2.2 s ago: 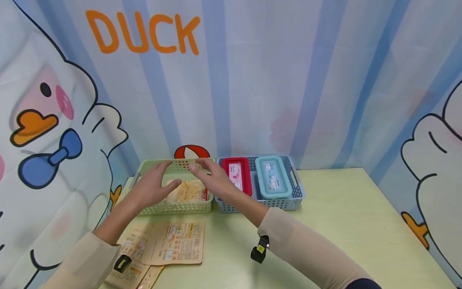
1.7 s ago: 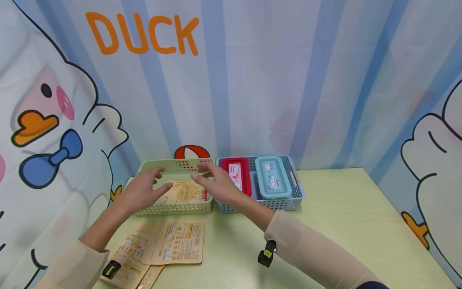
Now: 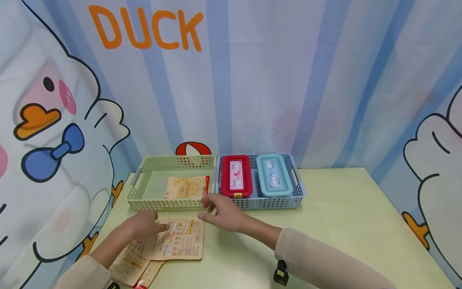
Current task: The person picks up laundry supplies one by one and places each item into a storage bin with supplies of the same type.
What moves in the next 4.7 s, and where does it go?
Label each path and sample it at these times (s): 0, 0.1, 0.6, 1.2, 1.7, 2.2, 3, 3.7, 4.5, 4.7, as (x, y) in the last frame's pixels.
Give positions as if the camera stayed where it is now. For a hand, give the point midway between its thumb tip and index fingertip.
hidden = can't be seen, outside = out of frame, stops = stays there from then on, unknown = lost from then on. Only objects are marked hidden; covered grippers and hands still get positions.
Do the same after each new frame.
left hand: (168, 217) (167, 217) (162, 225) (162, 224) (161, 223) (163, 222) (167, 217) unknown
right hand: (201, 205) (200, 206) (203, 215) (206, 221) (206, 225) (206, 224) (206, 224) (203, 223) (200, 217) (200, 217)

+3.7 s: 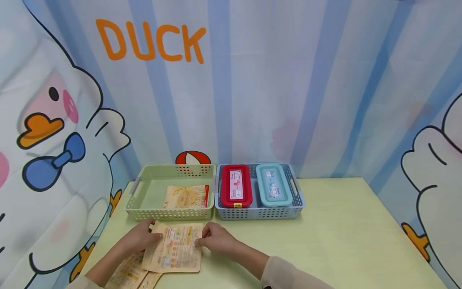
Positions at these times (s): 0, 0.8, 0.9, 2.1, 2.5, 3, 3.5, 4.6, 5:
tan laundry supply pouch: (173, 247) (174, 242) (174, 242) (169, 236) (169, 232) (170, 223) (170, 214) (171, 201) (174, 199)
right hand: (202, 232) (199, 226) (199, 226) (196, 222) (197, 218) (198, 210) (197, 204) (199, 194) (199, 193)

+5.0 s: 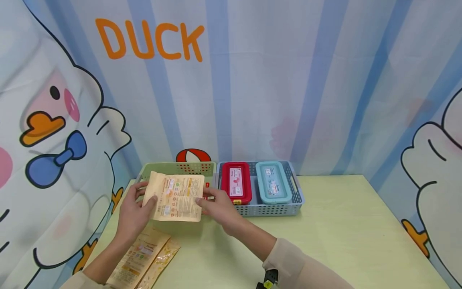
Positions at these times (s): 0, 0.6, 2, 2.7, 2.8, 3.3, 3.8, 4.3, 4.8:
tan laundry supply pouch: (174, 197) (175, 193) (181, 183) (181, 179) (181, 179) (181, 177) (181, 178) (182, 182) (182, 184)
left hand: (158, 186) (159, 182) (165, 177) (164, 176) (164, 176) (164, 174) (165, 176) (166, 179) (167, 181)
right hand: (199, 191) (200, 188) (206, 176) (205, 171) (205, 170) (205, 168) (203, 165) (205, 165) (203, 169)

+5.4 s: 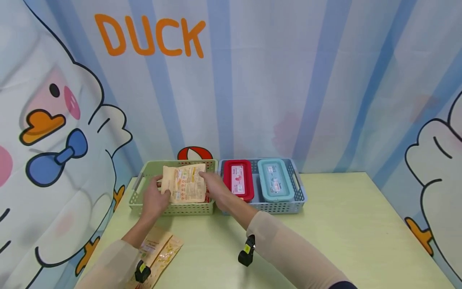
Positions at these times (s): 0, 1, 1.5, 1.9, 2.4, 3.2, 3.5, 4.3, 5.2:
tan laundry supply pouch: (183, 184) (185, 189) stops
left hand: (169, 179) (175, 183) (177, 185) (176, 190) (176, 193) (175, 189) (176, 184) (168, 183) (157, 213)
right hand: (203, 169) (199, 173) (199, 176) (198, 176) (199, 177) (200, 177) (200, 177) (190, 185) (178, 216)

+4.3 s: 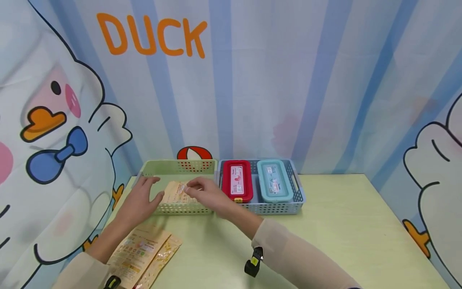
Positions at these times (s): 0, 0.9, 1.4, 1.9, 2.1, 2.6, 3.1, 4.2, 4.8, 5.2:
tan laundry supply pouch: (136, 256) (136, 256) (136, 256) (136, 256) (136, 256) (139, 254) (149, 250) (166, 244) (169, 231) (170, 212)
left hand: (167, 182) (156, 212) unknown
right hand: (189, 185) (177, 215) (174, 223) (172, 233) (171, 235) (166, 239) (169, 233) (180, 218) (185, 209) (191, 203)

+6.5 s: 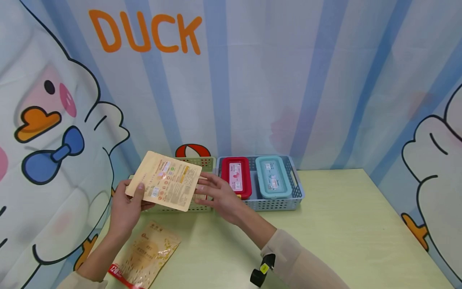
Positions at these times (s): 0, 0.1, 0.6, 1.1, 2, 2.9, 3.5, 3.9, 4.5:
tan laundry supply pouch: (165, 180) (165, 180) (166, 177) (168, 175) (177, 175) (180, 174) (181, 178) (182, 180) (183, 183)
left hand: (148, 180) (148, 180) (149, 179) (153, 177) (161, 177) (165, 176) (168, 180) stops
right hand: (200, 177) (200, 176) (198, 177) (200, 173) (205, 170) (203, 162) (202, 169) (202, 171) (202, 174)

